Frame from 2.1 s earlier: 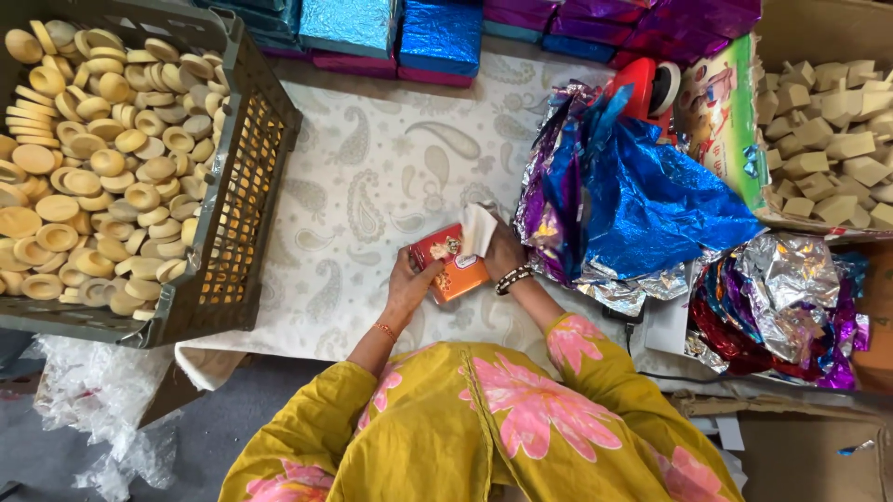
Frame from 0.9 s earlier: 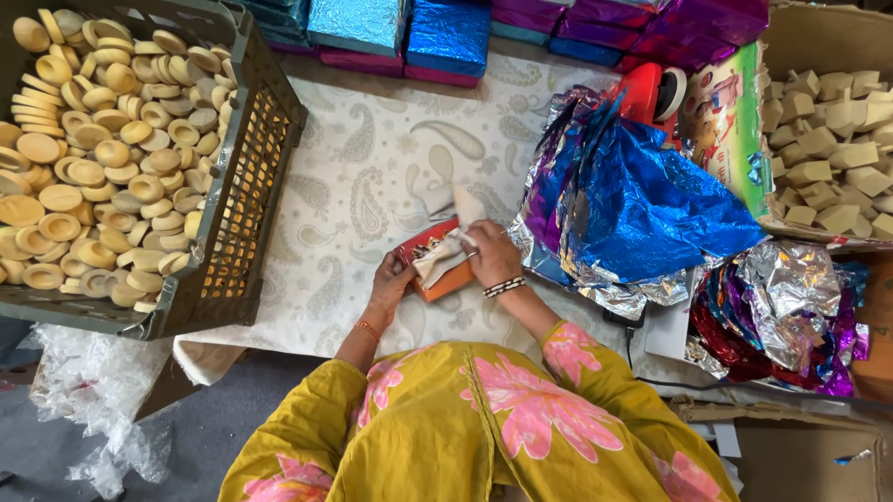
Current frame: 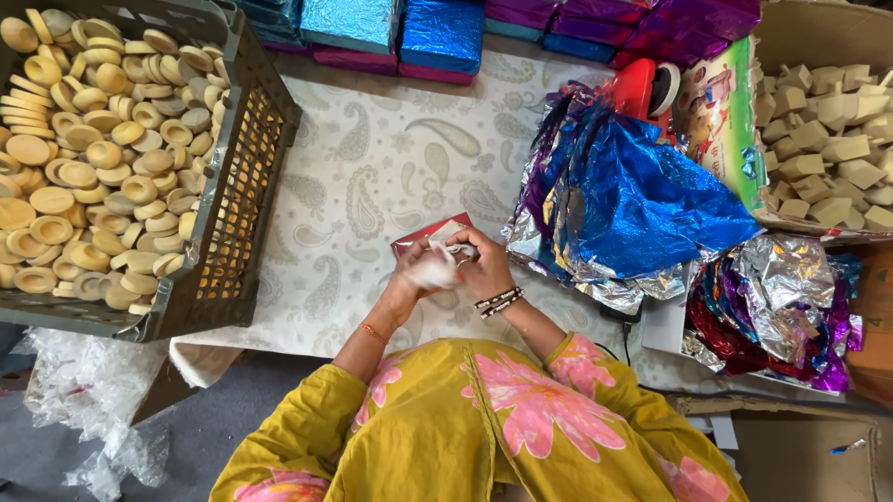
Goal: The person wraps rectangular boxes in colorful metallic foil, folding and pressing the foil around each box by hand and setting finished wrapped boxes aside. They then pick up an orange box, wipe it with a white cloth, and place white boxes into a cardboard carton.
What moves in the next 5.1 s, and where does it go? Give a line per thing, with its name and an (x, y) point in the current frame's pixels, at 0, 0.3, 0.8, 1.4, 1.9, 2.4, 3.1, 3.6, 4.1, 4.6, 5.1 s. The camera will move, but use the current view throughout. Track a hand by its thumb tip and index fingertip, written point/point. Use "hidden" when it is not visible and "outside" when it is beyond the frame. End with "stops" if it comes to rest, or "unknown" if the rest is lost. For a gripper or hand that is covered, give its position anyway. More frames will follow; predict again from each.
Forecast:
orange printed box lid: (430, 240) (436, 258) (434, 260) (457, 253) (437, 263) (415, 230) (425, 236) (427, 237) (425, 241) (430, 240) (432, 241)
white cloth: (437, 265) (445, 261) (445, 254) (446, 245) (467, 246) (471, 275) (490, 290) (492, 288) (490, 289) (485, 297) (491, 303)
left hand: (434, 261)/(441, 249) (444, 267)/(441, 241) (409, 266)/(391, 243) (441, 271)/(429, 249) (429, 270)/(417, 245) (397, 243)/(387, 230) (395, 249)/(375, 226) (396, 248)/(382, 222) (394, 251)/(381, 223) (394, 252)/(383, 221) (397, 249)/(387, 217)
right hand: (452, 257)/(452, 245) (460, 245)/(465, 218) (478, 267)/(465, 232) (437, 275)/(438, 242) (462, 232)/(466, 208) (473, 250)/(470, 241) (488, 280)/(490, 278) (489, 276)/(491, 274) (479, 274)/(489, 273) (467, 287)/(484, 273) (484, 290)/(487, 278)

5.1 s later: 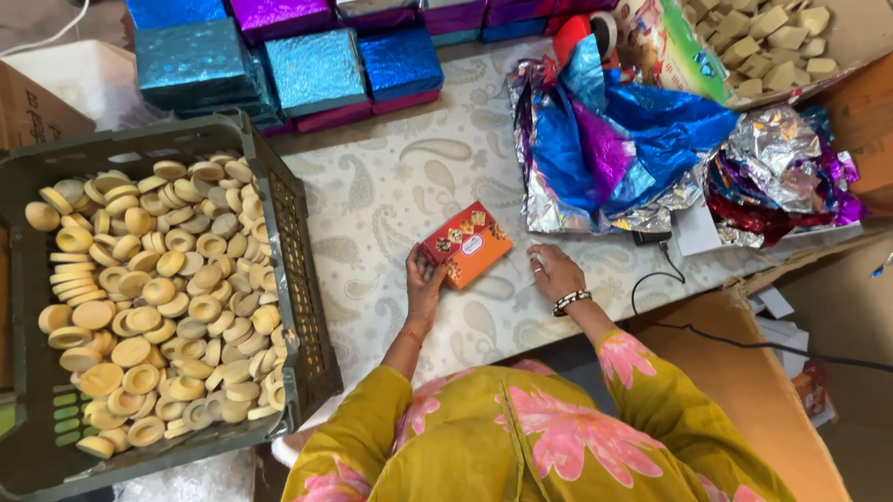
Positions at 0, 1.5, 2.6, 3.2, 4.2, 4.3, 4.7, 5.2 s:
white cloth: (536, 276) (571, 263) stops
left hand: (444, 262)/(419, 240) (433, 266)/(404, 254) (389, 281)/(370, 266) (388, 284)/(370, 272) (394, 280)/(376, 267) (395, 280)/(375, 266) (395, 282)/(376, 271) (403, 280)/(383, 267)
right hand: (534, 265)/(530, 254) outside (717, 78)/(708, 54) (708, 88)/(706, 71) (698, 88)/(698, 73) (699, 95)/(698, 76) (704, 97)/(700, 71) (734, 39)/(746, 15)

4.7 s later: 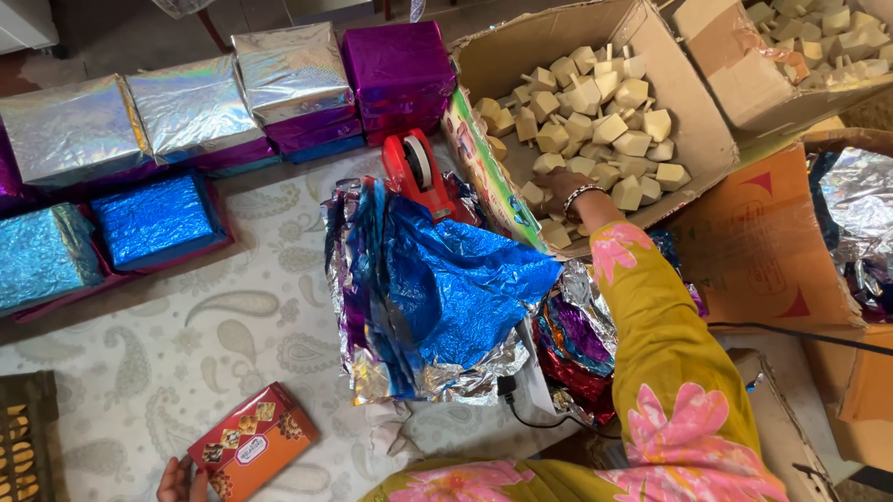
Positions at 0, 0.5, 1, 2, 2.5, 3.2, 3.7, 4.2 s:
orange printed box lid: (253, 442) (253, 442) (253, 442) (248, 442) (253, 448) (234, 468) (229, 472) (206, 499)
handful of wooden spinning tops: hidden (551, 136) (625, 123) (547, 166) (586, 141) (279, 335) (278, 358) (296, 366)
left hand: (201, 460)/(171, 454) (206, 460)/(176, 451) (206, 460)/(177, 455) (207, 467)/(177, 457) (220, 462)/(190, 448) (227, 466)/(197, 451) (233, 465)/(193, 448) (217, 474)/(179, 453)
right hand: (534, 215)/(533, 180) (551, 155)/(565, 124) (659, 110)/(642, 98) (536, 180)/(547, 160) (596, 124)/(592, 128) (278, 357)/(270, 333) (283, 382)/(266, 354) (267, 442)/(275, 389)

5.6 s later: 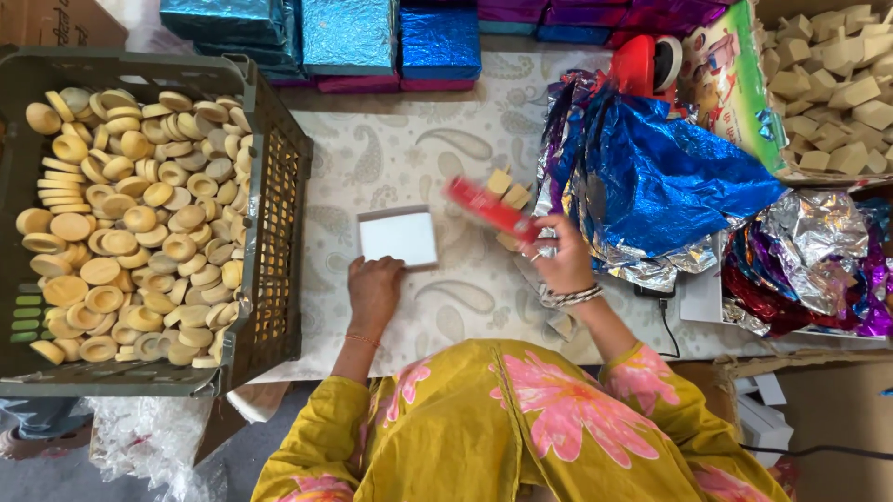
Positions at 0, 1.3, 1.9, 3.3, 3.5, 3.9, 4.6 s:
orange printed box lid: (493, 211) (442, 246) stops
white box tray: (398, 238) (479, 255) (447, 274) (475, 263) (471, 263) (474, 259) (469, 254)
white cloth: (562, 328) (562, 328) (524, 276) (479, 249) (473, 281) (479, 278) (471, 254)
left hand: (400, 271)/(402, 266) (468, 293)/(479, 286) (420, 259)/(412, 240) (434, 253)/(463, 254) (441, 255)/(465, 251) (462, 270)/(467, 228) (440, 254)/(463, 245)
right hand: (521, 246)/(534, 224) (511, 263)/(521, 241) (513, 282)/(518, 264) (471, 294)/(447, 276) (479, 273)/(468, 252) (481, 274)/(487, 254) (493, 253)/(483, 216)

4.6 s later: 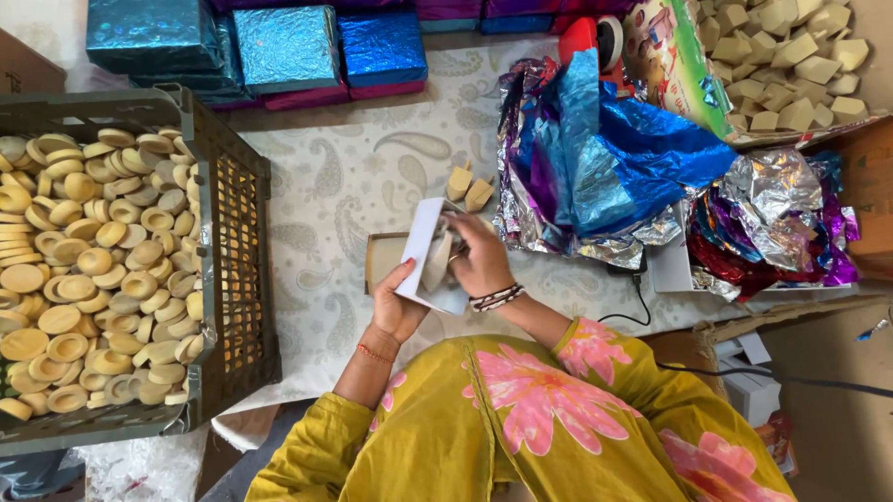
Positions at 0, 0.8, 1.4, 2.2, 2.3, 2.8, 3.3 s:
white cloth: (440, 257) (442, 288) (438, 269) (437, 286) (436, 282) (455, 205) (456, 234)
left hand: (408, 260)/(431, 249) (424, 268)/(429, 234) (415, 259)/(429, 243) (416, 261)/(419, 229) (411, 258)/(416, 228) (437, 265)/(442, 235) (416, 258)/(427, 232)
right hand: (459, 253)/(444, 217) (449, 283)/(433, 259) (443, 258)/(438, 230) (437, 289)/(422, 273) (443, 281)/(431, 264) (466, 235)/(447, 207) (476, 246)/(460, 231)

